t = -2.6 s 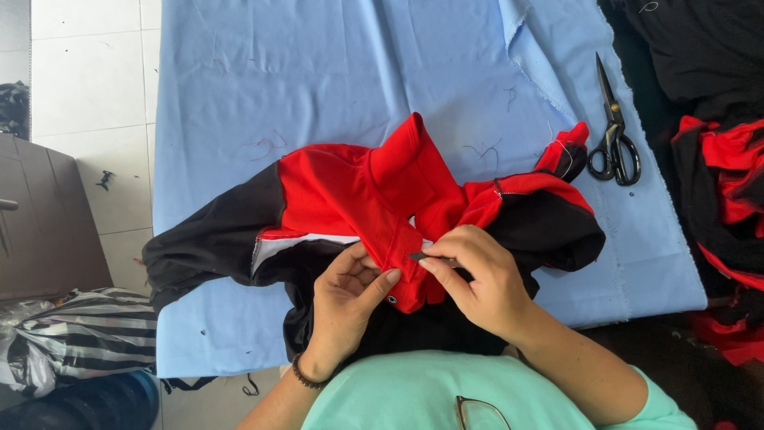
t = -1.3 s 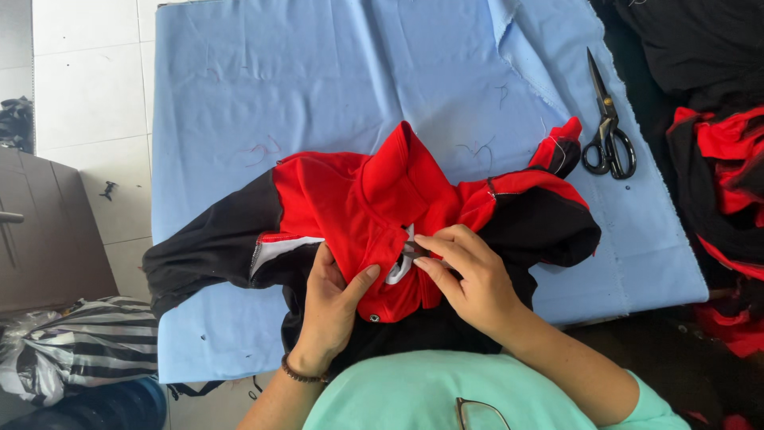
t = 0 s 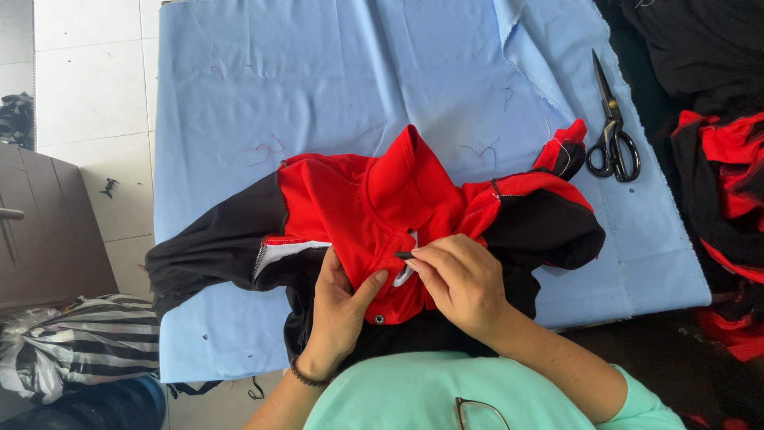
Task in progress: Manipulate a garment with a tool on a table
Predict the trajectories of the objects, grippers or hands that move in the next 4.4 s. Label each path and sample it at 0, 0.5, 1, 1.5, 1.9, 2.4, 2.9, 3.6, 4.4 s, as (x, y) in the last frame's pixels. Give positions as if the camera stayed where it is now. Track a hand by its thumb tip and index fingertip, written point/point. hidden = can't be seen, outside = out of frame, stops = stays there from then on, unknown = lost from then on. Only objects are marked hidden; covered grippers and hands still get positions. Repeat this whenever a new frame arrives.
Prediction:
red, black and white long-sleeved shirt: (388, 251) (387, 254) (384, 257) (397, 264) (408, 264) (403, 253) (408, 253) stops
small thread snips: (409, 257) (507, 198) (409, 227) (476, 195) (450, 130) (431, 266) (438, 273) (447, 272) (446, 272)
left hand: (384, 273)/(366, 242) (368, 278)/(352, 257) (392, 285)/(326, 263) (326, 225)/(329, 210) (402, 276)/(409, 273) (397, 286)/(399, 262) (401, 295)/(395, 263) (410, 299)/(399, 261) (410, 298)/(400, 259)
right hand: (411, 260)/(415, 253) (476, 187)/(477, 200) (413, 226)/(385, 212) (467, 195)/(444, 203) (420, 156)/(426, 108) (423, 274)/(421, 256) (432, 279)/(430, 260) (440, 279)/(439, 261) (440, 279)/(442, 262)

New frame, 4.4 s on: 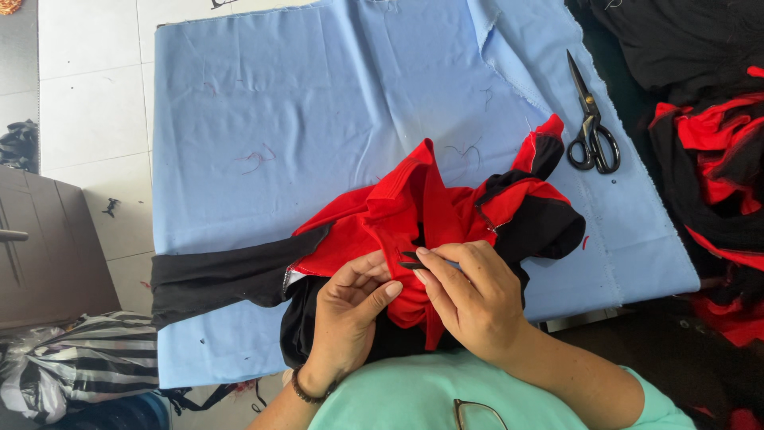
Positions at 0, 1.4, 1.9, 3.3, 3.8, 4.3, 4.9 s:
red, black and white long-sleeved shirt: (394, 245) (392, 248) (382, 254) (381, 244) (377, 246) (374, 253) (374, 253)
small thread snips: (426, 260) (461, 312) (426, 247) (378, 256) (400, 242) (375, 221) (403, 235)
left hand: (397, 291)/(386, 254) (373, 263)/(384, 248) (340, 253)/(357, 240) (354, 264)/(369, 270) (354, 270)/(365, 265) (332, 271)/(340, 255) (345, 265)/(359, 255)
right hand: (421, 268)/(421, 250) (434, 307)/(430, 317) (417, 255)/(400, 224) (383, 258)/(382, 247) (369, 271)/(368, 213) (377, 224)/(355, 202) (365, 244)/(362, 239)

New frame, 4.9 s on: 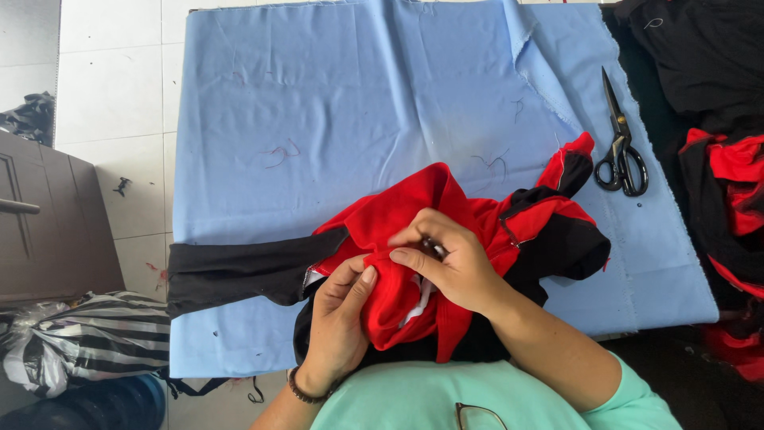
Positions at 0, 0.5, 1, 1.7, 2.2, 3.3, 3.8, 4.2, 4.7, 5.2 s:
red, black and white long-sleeved shirt: (400, 263) (401, 265) (422, 274) (396, 130) (374, 136) (354, 148) (386, 148) (368, 150) (354, 137) (354, 133)
small thread snips: (432, 247) (435, 230) (574, 211) (614, 55) (508, 226) outside (740, 259) (552, 147) (501, 155) (536, 259)
left hand: (369, 272)/(383, 263) (377, 275)/(389, 252) (342, 260)/(344, 254) (359, 51)/outside (341, 272)/(347, 250) (205, 266)/(200, 260) (410, 256)/(419, 239) (368, 242)/(372, 239) (326, 239)/(325, 238) (467, 265)/(480, 230)
right hand: (394, 254)/(390, 249) (393, 244)/(396, 246) (523, 211)/(531, 198) (583, 48)/(570, 46) (478, 229)/(486, 221) (745, 135)/(747, 147) (672, 237)/(659, 247) (534, 147)/(523, 144) (508, 160)/(496, 145) (514, 252)/(512, 266)

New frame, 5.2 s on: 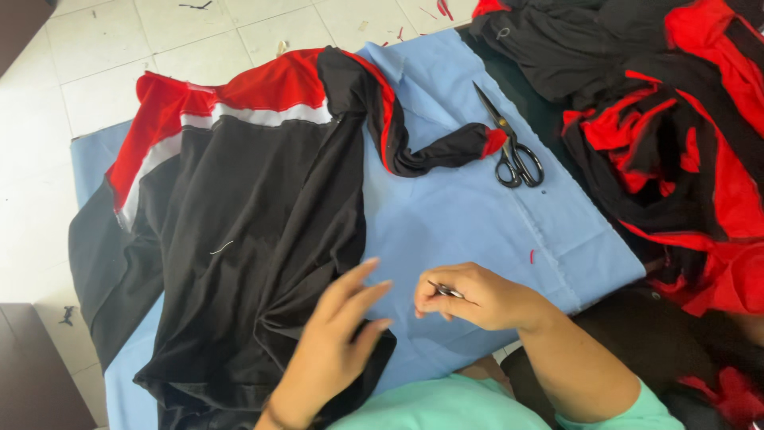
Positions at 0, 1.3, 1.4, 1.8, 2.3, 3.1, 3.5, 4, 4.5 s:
small thread snips: (446, 290) (421, 172) (420, 233) (493, 265) (506, 275) (470, 275) (439, 292) (449, 313) (350, 337)
loose red thread: hidden hidden hidden (446, 285) (477, 286) (440, 287) (424, 284) hidden hidden
left hand: (381, 319)/(381, 283) (400, 293)/(404, 275) (397, 290)/(385, 253) (417, 306)/(426, 302) (419, 303)/(425, 294) (400, 305)/(405, 268) (397, 298)/(407, 276) (424, 315)/(424, 291) outside
right hand: (425, 290)/(427, 303) (422, 180)/(430, 191) (409, 236)/(412, 242) (472, 266)/(476, 272) (499, 277)/(504, 269) (467, 278)/(468, 278) (439, 295)/(444, 280) (424, 312)/(418, 311) (325, 357)/(310, 340)

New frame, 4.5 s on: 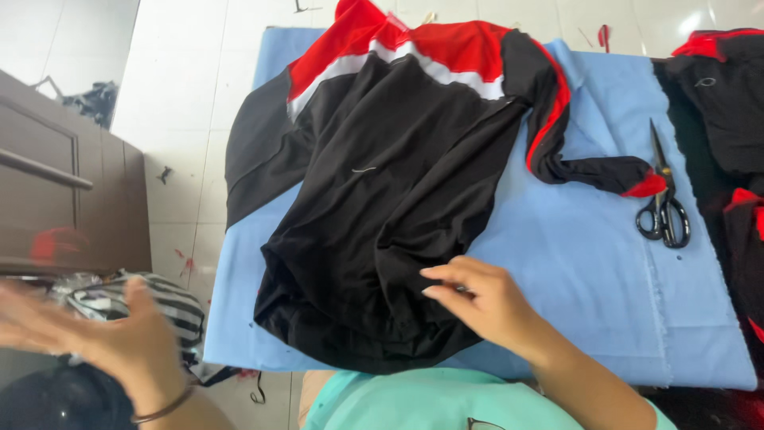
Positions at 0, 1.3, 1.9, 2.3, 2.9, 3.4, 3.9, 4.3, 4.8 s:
red, black and white long-sleeved shirt: (388, 173) (393, 176) (392, 183) (392, 185) (442, 178) (430, 186) (438, 188) (443, 192) (447, 186)
small thread snips: (461, 289) (482, 260) (446, 297) (555, 281) (687, 228) (508, 290) (494, 306) (483, 318) (487, 320)
left hand: (127, 279)/(46, 273) (444, 311)/(464, 291) (302, 256)/(307, 249) (491, 370)/(517, 352) (274, 316)/(278, 306) (419, 299)/(424, 290) (448, 309)/(447, 314) (458, 313)/(458, 316) (417, 204)/(413, 196)
right hand: (430, 296)/(424, 275) (459, 259)/(464, 262) (462, 297)/(436, 282) (524, 271)/(520, 246) (658, 218)/(656, 219) (479, 286)/(477, 285) (488, 291)/(472, 270) (482, 320)/(483, 317) (476, 324)/(480, 314)

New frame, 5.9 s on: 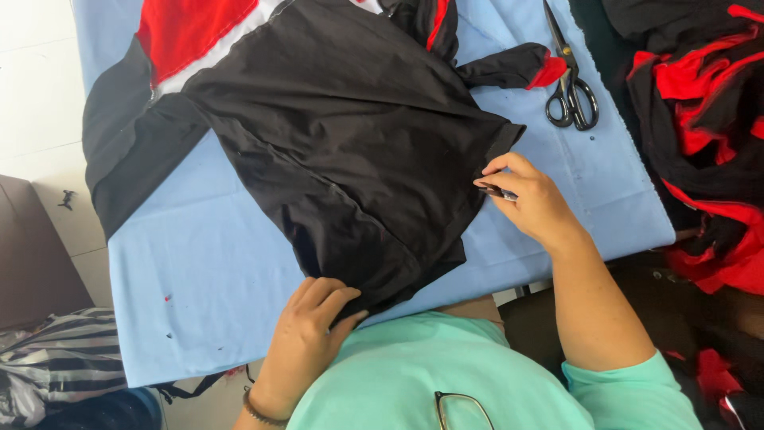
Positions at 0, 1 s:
red, black and white long-sleeved shirt: (328, 125) (272, 114)
left hand: (365, 314)/(358, 295) outside
right hand: (485, 194)/(479, 185) (533, 212)/(538, 206)

